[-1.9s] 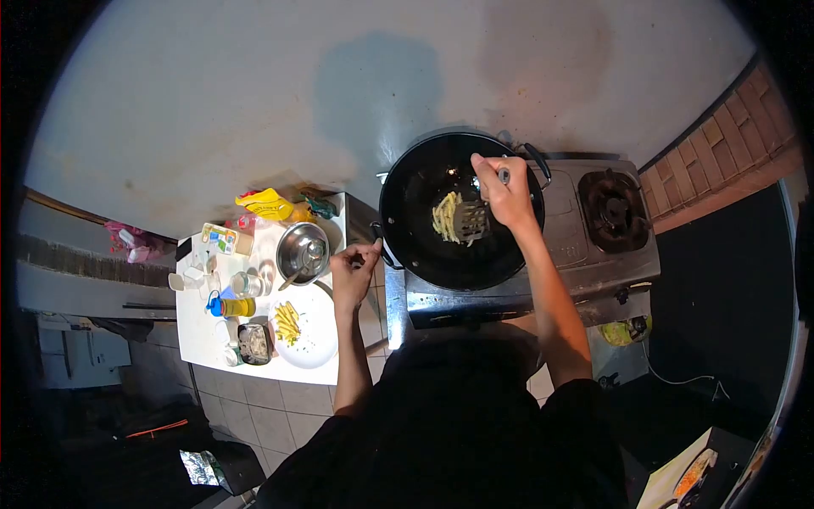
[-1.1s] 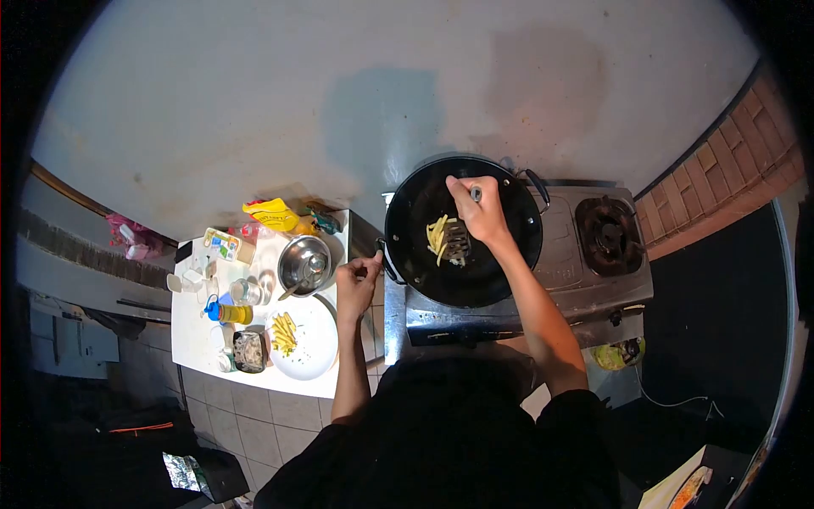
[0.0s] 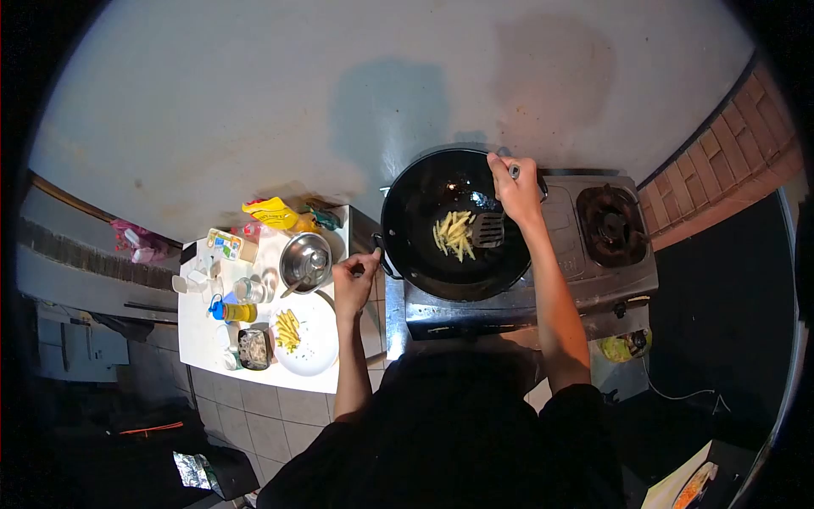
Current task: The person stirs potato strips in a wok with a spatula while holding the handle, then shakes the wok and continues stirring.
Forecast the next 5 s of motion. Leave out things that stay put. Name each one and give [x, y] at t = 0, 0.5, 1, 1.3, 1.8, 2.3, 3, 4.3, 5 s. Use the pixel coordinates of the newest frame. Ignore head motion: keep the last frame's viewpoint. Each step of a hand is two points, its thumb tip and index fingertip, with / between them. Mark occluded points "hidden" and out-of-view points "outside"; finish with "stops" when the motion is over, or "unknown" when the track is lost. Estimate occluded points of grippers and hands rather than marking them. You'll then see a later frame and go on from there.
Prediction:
slotted spatula: [496, 214] [470, 221] [455, 211] [473, 215] [473, 219] [475, 217] [470, 220] [484, 219] [483, 217]
right hand: [491, 153]/[508, 181] [455, 158]/[475, 182] [448, 159]/[467, 182] [466, 159]/[481, 189] [459, 165]/[478, 189] [460, 161]/[482, 187] [465, 169]/[483, 194] [484, 169]/[499, 196] [486, 168]/[500, 195]

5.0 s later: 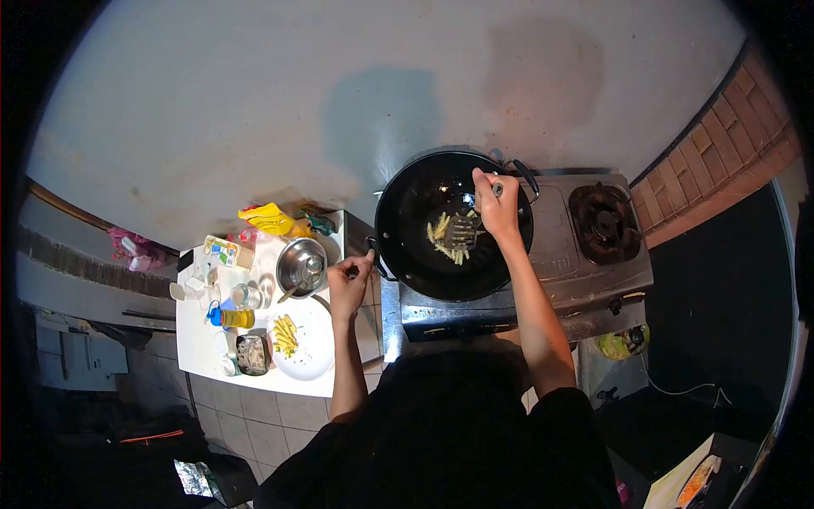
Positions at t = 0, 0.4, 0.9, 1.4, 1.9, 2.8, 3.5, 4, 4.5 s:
slotted spatula: [474, 218] [475, 216] [499, 221] [467, 223] [481, 222] [450, 221] [459, 220] [473, 230] [479, 225]
stir-fried potato strips: [448, 238] [446, 237] [449, 236] [433, 236] [444, 238] [420, 231] [434, 243] [450, 241] [444, 238]
right hand: [476, 169]/[490, 195] [476, 167]/[489, 194] [494, 168]/[511, 197] [461, 171]/[476, 197] [479, 176]/[497, 203] [448, 175]/[464, 203] [473, 168]/[479, 203] [493, 170]/[497, 205] [470, 175]/[487, 201]

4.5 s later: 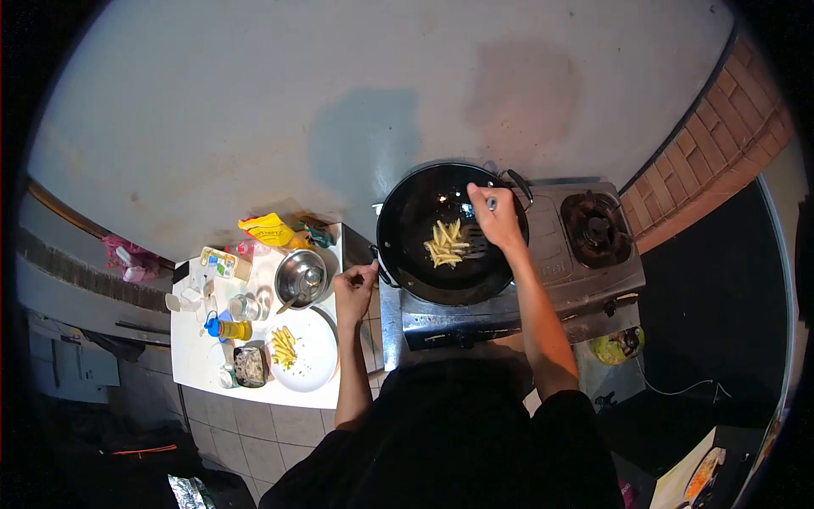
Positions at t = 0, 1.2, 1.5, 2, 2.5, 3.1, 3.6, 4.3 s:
slotted spatula: [480, 230] [472, 234] [455, 233] [477, 239] stops
right hand: [470, 183]/[486, 208] [490, 178]/[495, 212] [469, 180]/[471, 210] [509, 189]/[507, 219] [498, 191]/[498, 221] [498, 195]/[499, 224] [492, 196]/[493, 224] [491, 197]/[493, 225]

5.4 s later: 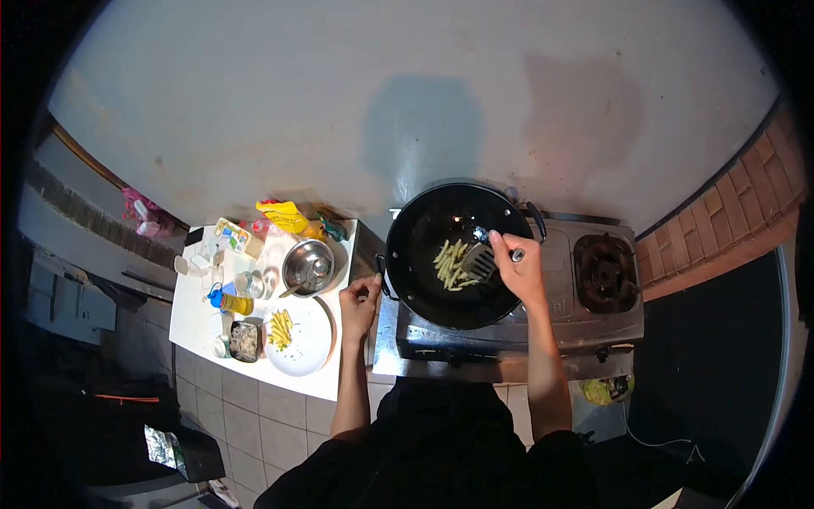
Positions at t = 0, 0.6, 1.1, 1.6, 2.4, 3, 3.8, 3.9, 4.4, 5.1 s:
slotted spatula: [491, 260] [499, 267] [504, 270] [485, 265] [484, 271] [494, 259] [471, 259] [465, 265] [483, 277] [505, 270]
right hand: [493, 232]/[507, 255] [513, 212]/[520, 245] [521, 234]/[529, 255] [490, 233]/[502, 246] [488, 268]/[497, 277] [500, 269]/[502, 266] [486, 262]/[486, 260] [486, 259]/[483, 262] [502, 269]/[499, 272] [510, 271]/[513, 271]

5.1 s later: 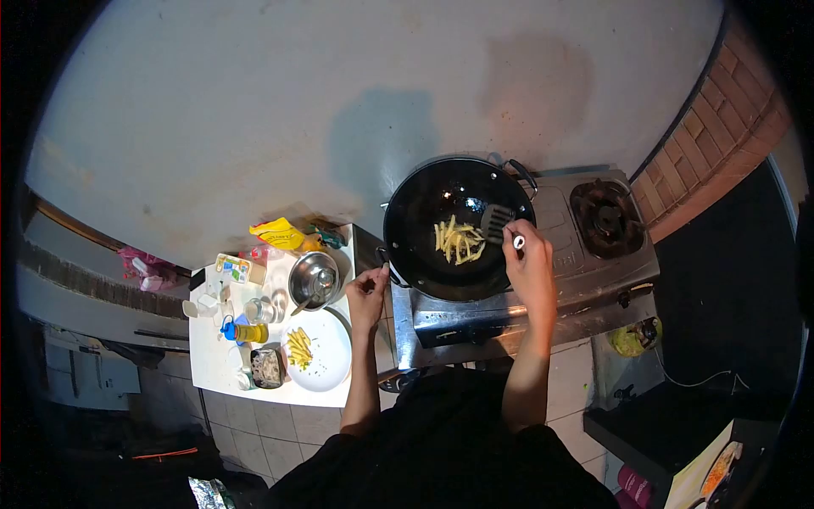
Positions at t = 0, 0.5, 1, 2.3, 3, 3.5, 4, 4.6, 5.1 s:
slotted spatula: [504, 228] [474, 227] [481, 225] [458, 232] [472, 237] [482, 248] [477, 249] [486, 244] [477, 252]
stir-fried potato strips: [458, 241] [446, 243] [461, 242] [433, 244] [453, 247] [457, 245] [454, 247] [453, 254] [452, 243]
right hand: [509, 228]/[512, 228] [485, 230]/[487, 226] [494, 236]/[492, 233] [470, 236]/[471, 230] [484, 232]/[486, 233] [500, 231]/[496, 240] [500, 230]/[495, 240] [511, 226]/[506, 236] [490, 236]/[489, 249]

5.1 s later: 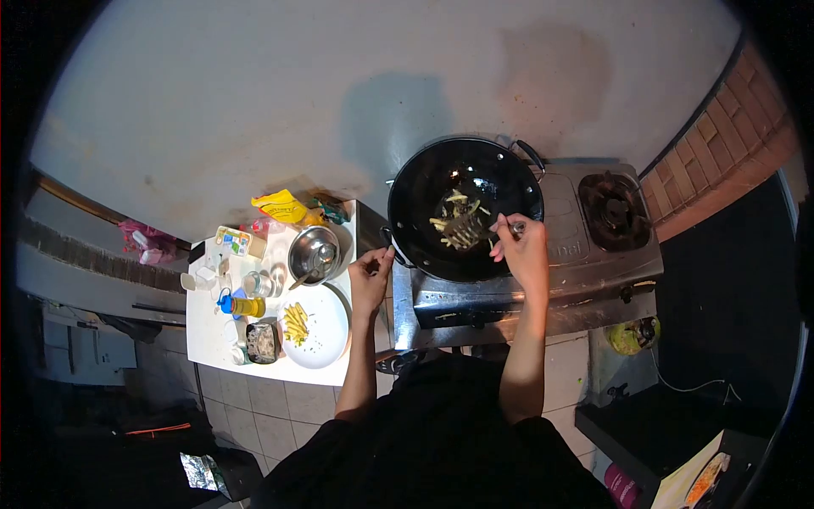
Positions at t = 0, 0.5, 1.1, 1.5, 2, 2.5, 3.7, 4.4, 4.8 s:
slotted spatula: [483, 232] [489, 232] [492, 225] [480, 232] [483, 226] [482, 224] [487, 236] [512, 216] [474, 206]
stir-fried potato strips: [458, 221] [455, 221] [460, 224] [466, 229] [469, 223] [464, 226] [454, 215] [456, 222] [440, 220]
right hand: [497, 216]/[496, 229] [509, 210]/[505, 223] [515, 205]/[507, 216] [503, 207]/[496, 221] [498, 213]/[495, 223] [510, 205]/[501, 217] [508, 208]/[503, 223] [518, 201]/[524, 204] [488, 168]/[490, 177]

